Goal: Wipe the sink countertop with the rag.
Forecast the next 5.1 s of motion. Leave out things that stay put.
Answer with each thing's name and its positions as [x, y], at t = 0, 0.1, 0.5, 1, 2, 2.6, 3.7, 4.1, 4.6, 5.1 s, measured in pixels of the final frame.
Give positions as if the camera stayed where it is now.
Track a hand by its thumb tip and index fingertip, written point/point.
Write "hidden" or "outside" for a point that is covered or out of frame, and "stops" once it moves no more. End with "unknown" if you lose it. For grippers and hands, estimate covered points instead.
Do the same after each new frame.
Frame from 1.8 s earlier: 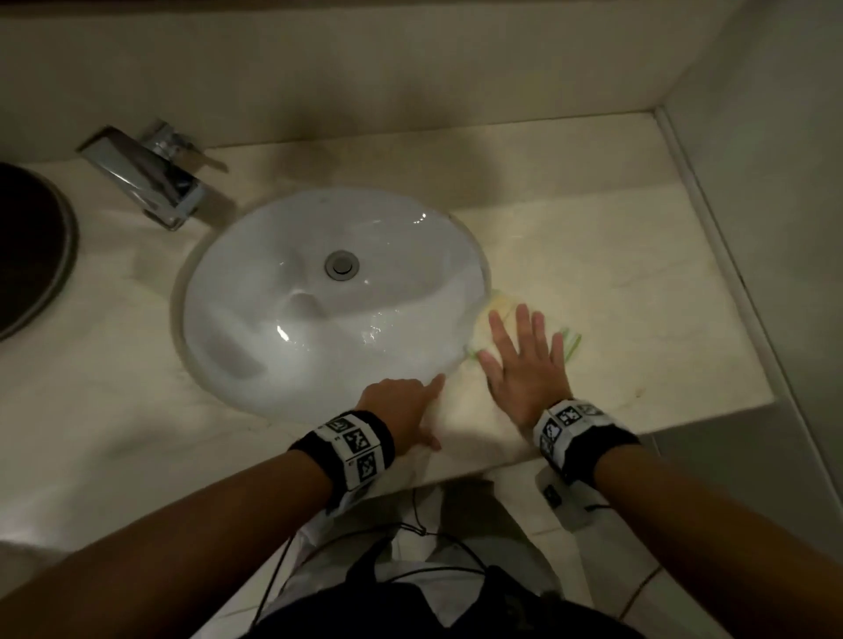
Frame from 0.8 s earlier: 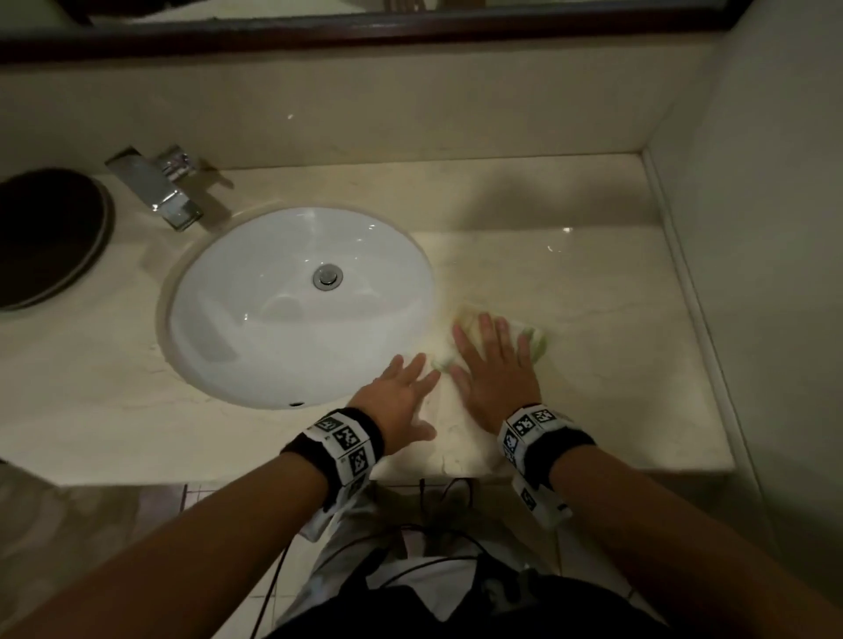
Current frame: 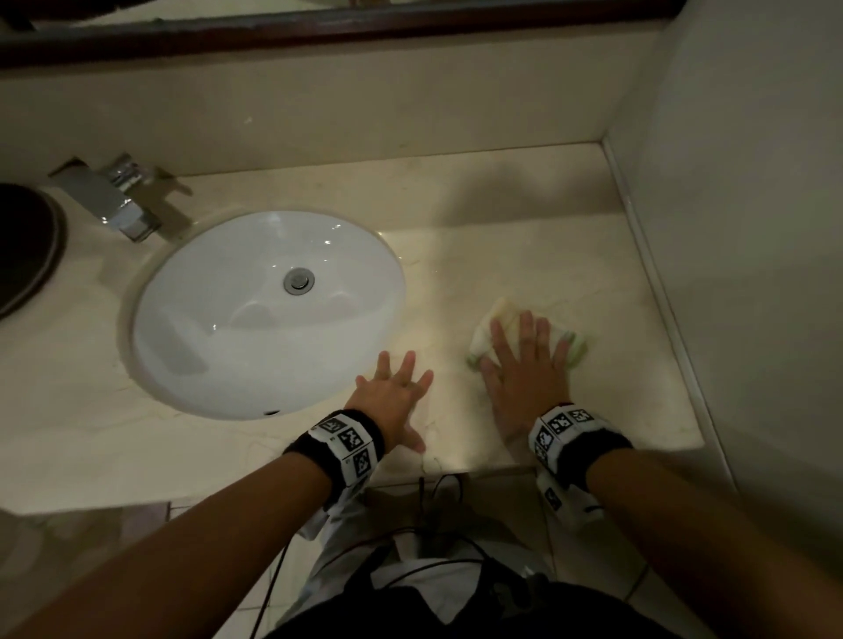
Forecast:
pale yellow rag with green trim: [523, 339] [495, 340] [490, 345] [595, 338] [623, 347] [488, 340] [559, 301] [484, 320] [590, 299] [549, 297]
right hand: [485, 361]/[495, 324] [452, 370]/[460, 332] [456, 371]/[460, 333] [549, 354]/[572, 320] [588, 362]/[609, 328] [446, 362]/[455, 328] [519, 317]/[531, 286] [452, 346]/[454, 313] [556, 315]/[568, 283] [504, 308]/[523, 278]

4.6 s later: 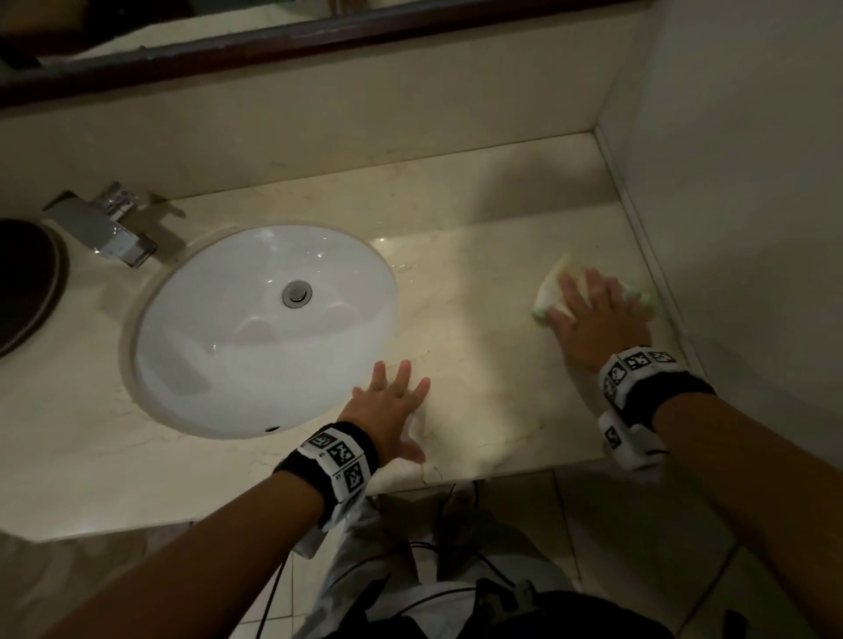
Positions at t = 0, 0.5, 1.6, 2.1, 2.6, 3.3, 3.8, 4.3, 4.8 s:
pale yellow rag with green trim: [589, 295] [546, 296] [565, 299] [443, 308] [421, 265] [435, 319] [447, 295] [575, 275] [559, 268]
left hand: [423, 460]/[426, 377] [424, 459]/[426, 376] [421, 455]/[427, 378] [419, 443]/[427, 375] [416, 443]/[428, 379] [416, 440]/[428, 370] [426, 409]/[426, 367] [476, 399]/[460, 331] [473, 401]/[458, 331]
right hand: [554, 314]/[566, 279] [500, 309]/[518, 277] [526, 326]/[534, 295] [407, 335]/[407, 299] [393, 292]/[395, 258] [405, 346]/[408, 309] [420, 324]/[415, 288] [548, 297]/[545, 262] [527, 291]/[530, 257]

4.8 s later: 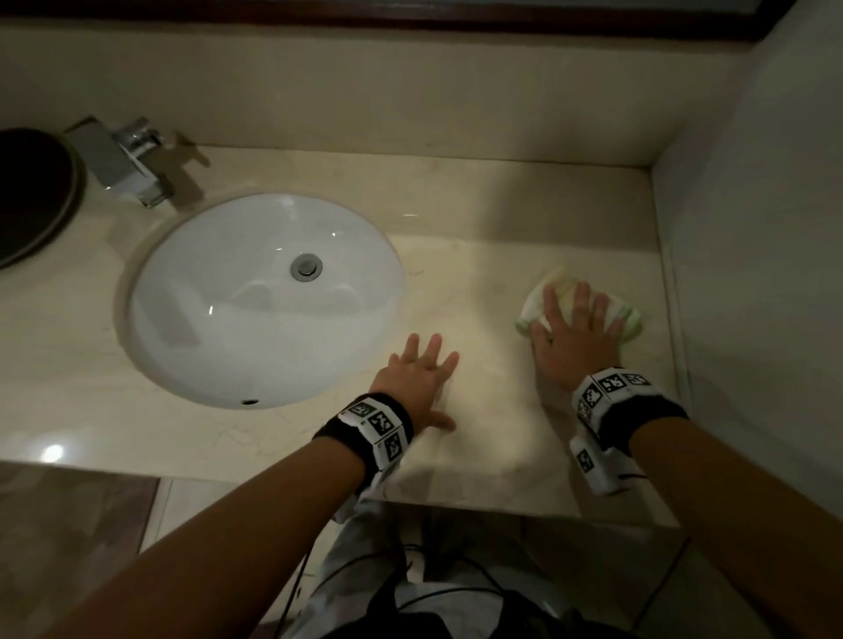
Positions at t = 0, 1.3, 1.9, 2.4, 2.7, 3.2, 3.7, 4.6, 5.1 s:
pale yellow rag with green trim: [576, 308] [618, 319] [508, 279] [445, 260] [524, 261] [605, 314] [609, 283] [603, 258] [600, 273]
left hand: [453, 425]/[455, 350] [455, 427]/[456, 349] [452, 423]/[455, 350] [453, 423]/[454, 348] [453, 424]/[454, 349] [453, 413]/[454, 350] [477, 388]/[472, 307] stops
right hand: [536, 324]/[549, 289] [581, 339]/[591, 299] [474, 302]/[479, 265] [418, 284]/[417, 249] [497, 283]/[499, 250] [564, 335]/[580, 300] [573, 298]/[587, 264] [565, 275]/[575, 243] [562, 292]/[570, 256]

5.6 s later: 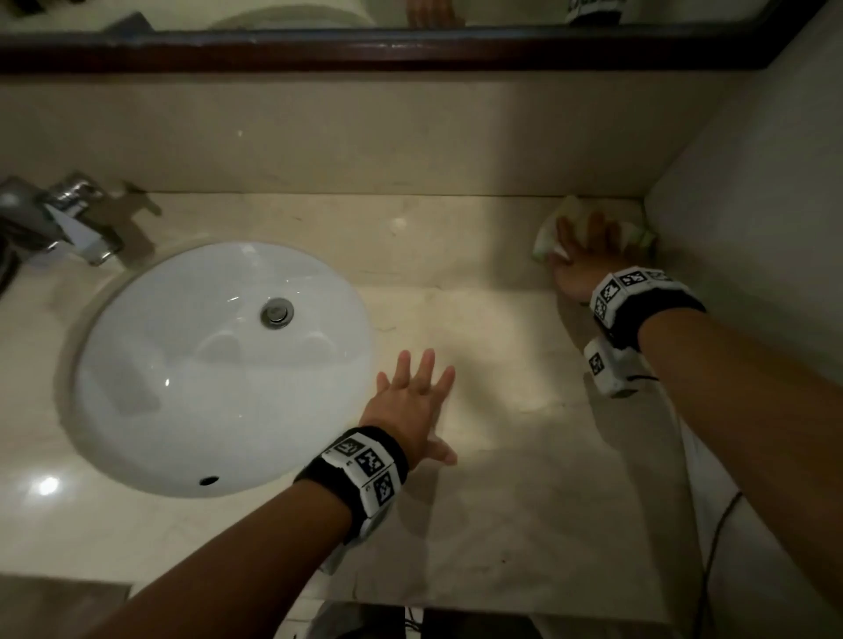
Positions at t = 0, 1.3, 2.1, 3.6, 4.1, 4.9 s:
pale yellow rag with green trim: [590, 235] [535, 231] [508, 358] [463, 374] [406, 343] [401, 318]
left hand: [455, 457]/[450, 365] [454, 459]/[450, 365] [455, 461]/[447, 365] [393, 450]/[395, 395] [355, 472]/[356, 409] [352, 472]/[356, 406]
right hand: [549, 254]/[557, 224] [498, 260]/[510, 227] [469, 395]/[473, 358] [430, 413]/[432, 370] [373, 369]/[374, 327] [371, 351]/[373, 311]

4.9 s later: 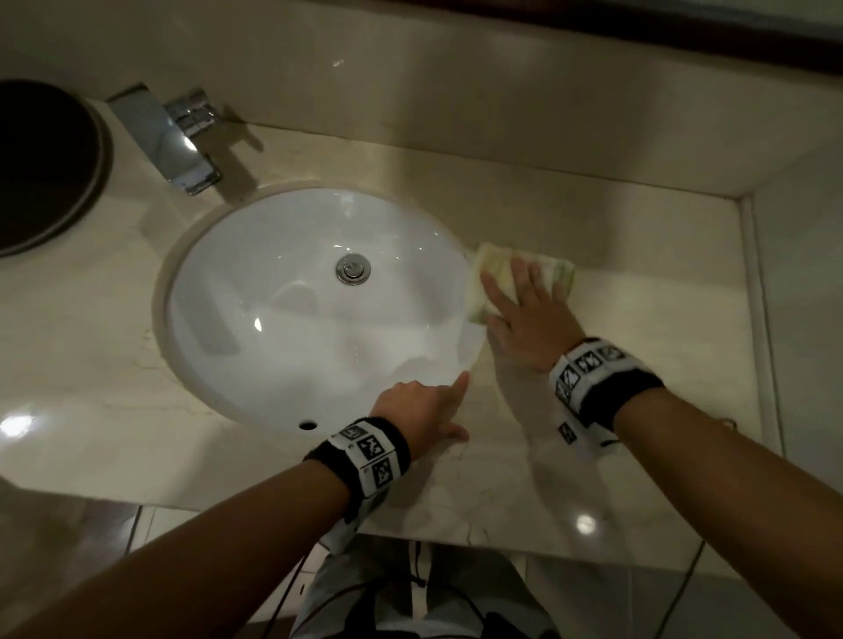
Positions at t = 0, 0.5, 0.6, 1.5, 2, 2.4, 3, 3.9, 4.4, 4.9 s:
pale yellow rag with green trim: [519, 286] [489, 232] [474, 207] [563, 232] [531, 349] [528, 316] [495, 223] [330, 161] [420, 178] [546, 293]
left hand: [472, 427]/[467, 366] [472, 428]/[468, 366] [472, 425]/[468, 363] [475, 425]/[468, 362] [475, 426]/[465, 365] [478, 427]/[468, 365] [361, 304]/[373, 289] [258, 277]/[277, 276] [287, 282]/[304, 277] [386, 311]/[401, 308]
right hand: [488, 314]/[486, 276] [454, 254]/[455, 219] [438, 231]/[441, 196] [528, 252]/[534, 220] [504, 381]/[493, 344] [494, 339]/[492, 297] [455, 238]/[464, 207] [291, 178]/[299, 145] [386, 196]/[396, 165] [508, 296]/[527, 266]

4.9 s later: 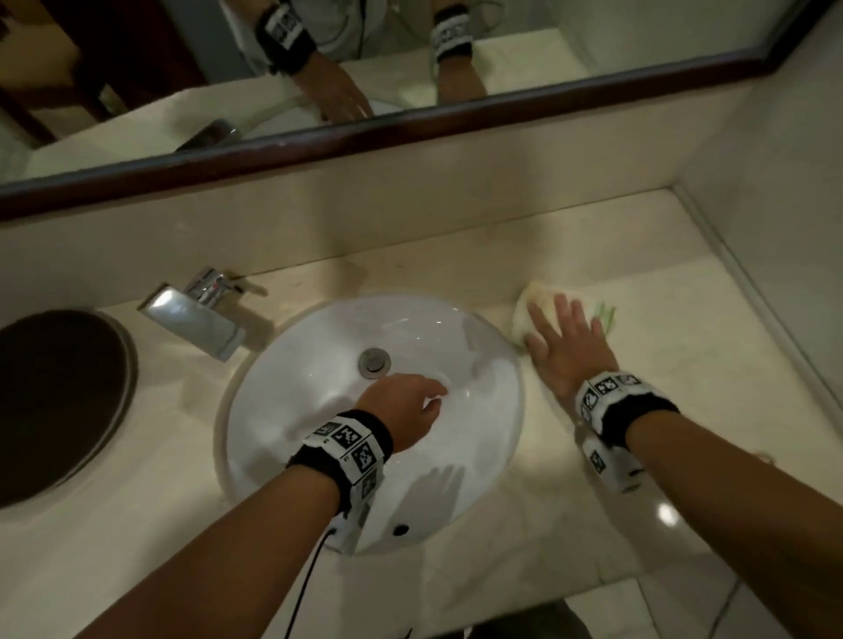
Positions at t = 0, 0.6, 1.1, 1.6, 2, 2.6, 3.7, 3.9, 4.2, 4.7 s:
pale yellow rag with green trim: [561, 321] [604, 432] [609, 414] [473, 548] [270, 602] [65, 585] [162, 464] [160, 405] [157, 409] [164, 540]
left hand: [440, 394]/[447, 385] [535, 459]/[544, 435] [481, 499]/[489, 476] [256, 564]/[274, 539] [109, 612]/[133, 573] outside [94, 579]/[97, 516] stops
right hand: [530, 336]/[533, 305] [572, 453]/[569, 408] [579, 433]/[568, 387] [430, 584]/[442, 529] outside/[236, 594] outside/[21, 599] [137, 508]/[141, 458] [133, 442]/[141, 396] [130, 450]/[137, 402] [132, 600]/[145, 540]

